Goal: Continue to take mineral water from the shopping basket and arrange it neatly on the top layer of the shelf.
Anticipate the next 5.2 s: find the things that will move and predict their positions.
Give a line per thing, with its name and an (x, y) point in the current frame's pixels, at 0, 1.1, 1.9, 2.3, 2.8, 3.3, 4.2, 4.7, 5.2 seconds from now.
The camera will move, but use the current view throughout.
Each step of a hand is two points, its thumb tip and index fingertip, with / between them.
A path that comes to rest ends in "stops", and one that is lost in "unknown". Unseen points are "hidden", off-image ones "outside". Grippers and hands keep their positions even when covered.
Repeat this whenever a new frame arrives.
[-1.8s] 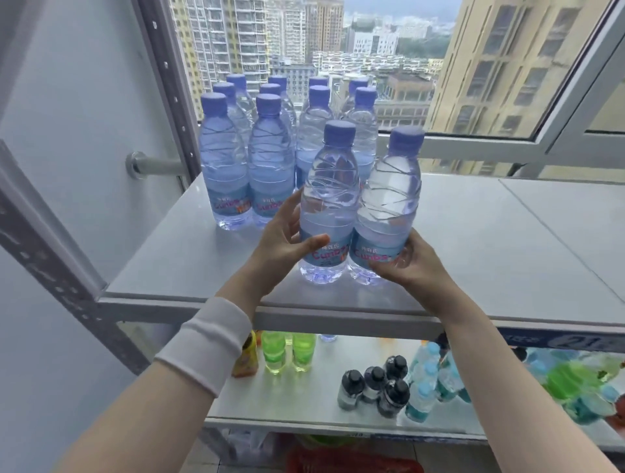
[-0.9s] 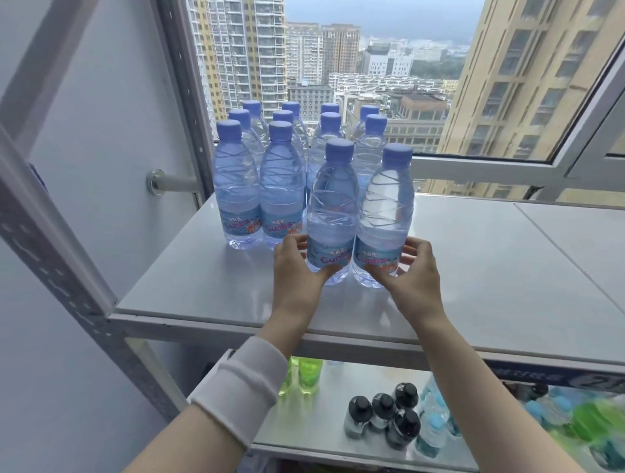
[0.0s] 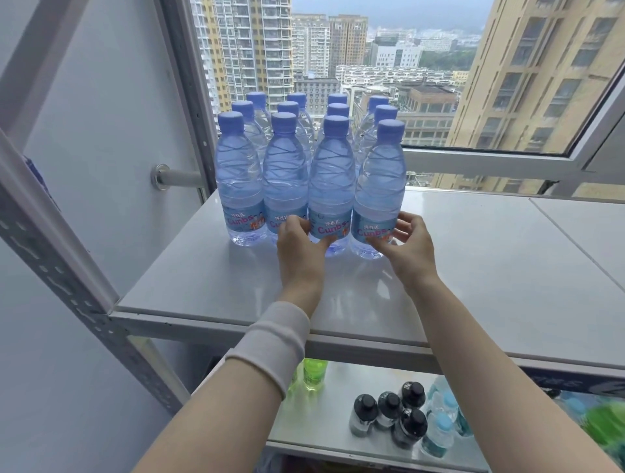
blue-capped water bottle: (332, 187) (333, 203) stops
blue-capped water bottle: (379, 190) (379, 208) stops
left hand: (335, 234)/(313, 227) (330, 249)/(316, 236) outside outside outside outside outside outside outside
right hand: (364, 235)/(391, 212) (370, 244)/(403, 214) outside outside outside outside outside outside outside

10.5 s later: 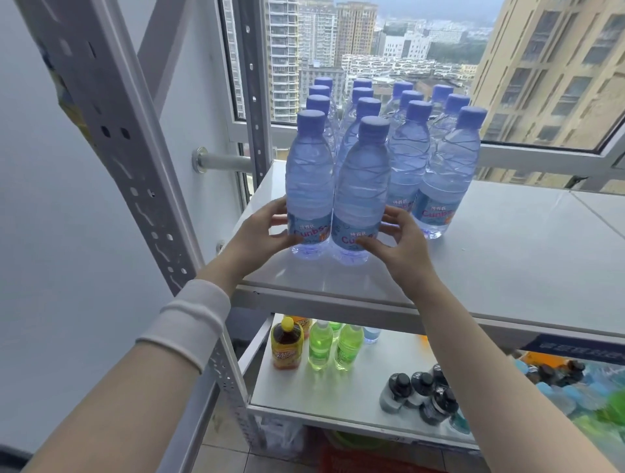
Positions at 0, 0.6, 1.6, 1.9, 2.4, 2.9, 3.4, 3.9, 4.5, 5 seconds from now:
left hand: (305, 234)/(299, 198) (317, 227)/(298, 192) (347, 323)/(324, 269) outside/(390, 408) outside outside outside outside outside outside
right hand: (356, 236)/(374, 208) (353, 230)/(376, 202) (398, 336)/(421, 291) outside/(481, 436) outside outside outside outside outside outside

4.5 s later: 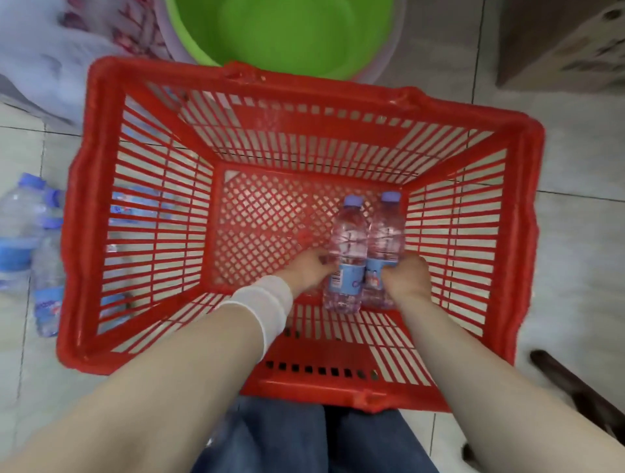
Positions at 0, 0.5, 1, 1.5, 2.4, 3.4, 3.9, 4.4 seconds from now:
blue-capped water bottle: (347, 255) (322, 252) (317, 256) hidden hidden hidden hidden hidden
blue-capped water bottle: (384, 249) (362, 248) (359, 257) hidden hidden hidden hidden hidden
left hand: (338, 265)/(335, 264) (337, 286)/(324, 255) (327, 284)/(324, 260) unknown
right hand: (387, 267)/(393, 264) (341, 258)/(361, 258) (349, 274)/(358, 265) unknown

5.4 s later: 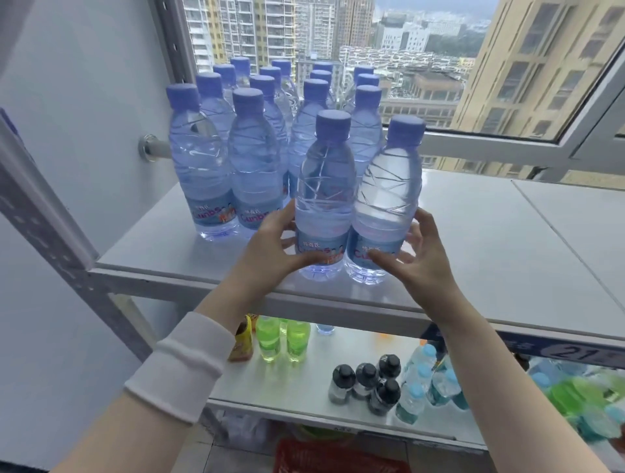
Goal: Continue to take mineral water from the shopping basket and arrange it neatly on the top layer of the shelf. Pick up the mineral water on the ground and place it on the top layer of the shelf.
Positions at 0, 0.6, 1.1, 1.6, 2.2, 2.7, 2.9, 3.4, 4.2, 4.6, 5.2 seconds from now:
blue-capped water bottle: (324, 195) (314, 178) (312, 172) (309, 171) (308, 170) (329, 187) stops
blue-capped water bottle: (386, 201) (367, 186) (363, 181) (361, 178) (361, 179) (359, 190) stops
left hand: (331, 253)/(314, 201) (320, 232)/(289, 206) (304, 224)/(284, 209) (316, 231)/(288, 214) (312, 233)/(286, 214) (254, 310)/(255, 280) (151, 398)/(166, 362) outside outside outside outside
right hand: (363, 251)/(392, 206) (349, 233)/(380, 201) (348, 229)/(380, 203) (344, 223)/(377, 200) (337, 229)/(377, 203) (308, 308)/(339, 273) (210, 417)/(254, 366) outside outside outside outside

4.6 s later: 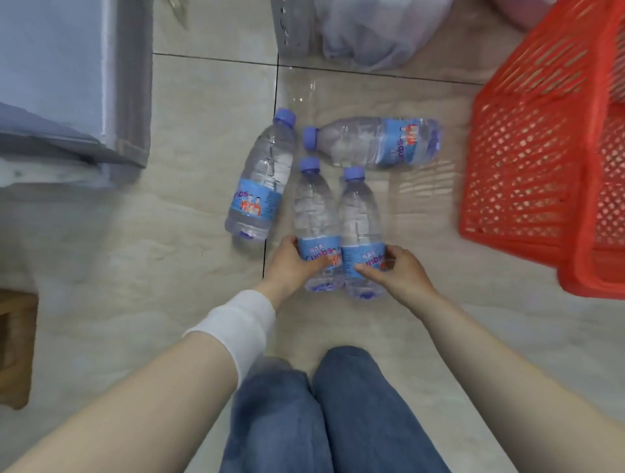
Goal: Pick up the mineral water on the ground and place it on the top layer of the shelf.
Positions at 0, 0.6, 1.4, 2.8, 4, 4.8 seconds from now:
blue-capped water bottle: (317, 224) (318, 252) hidden hidden hidden hidden
blue-capped water bottle: (360, 232) (371, 264) hidden hidden hidden hidden
left hand: (338, 263)/(312, 246) (329, 293)/(304, 267) unknown
right hand: (356, 270)/(368, 255) (361, 306)/(377, 281) unknown

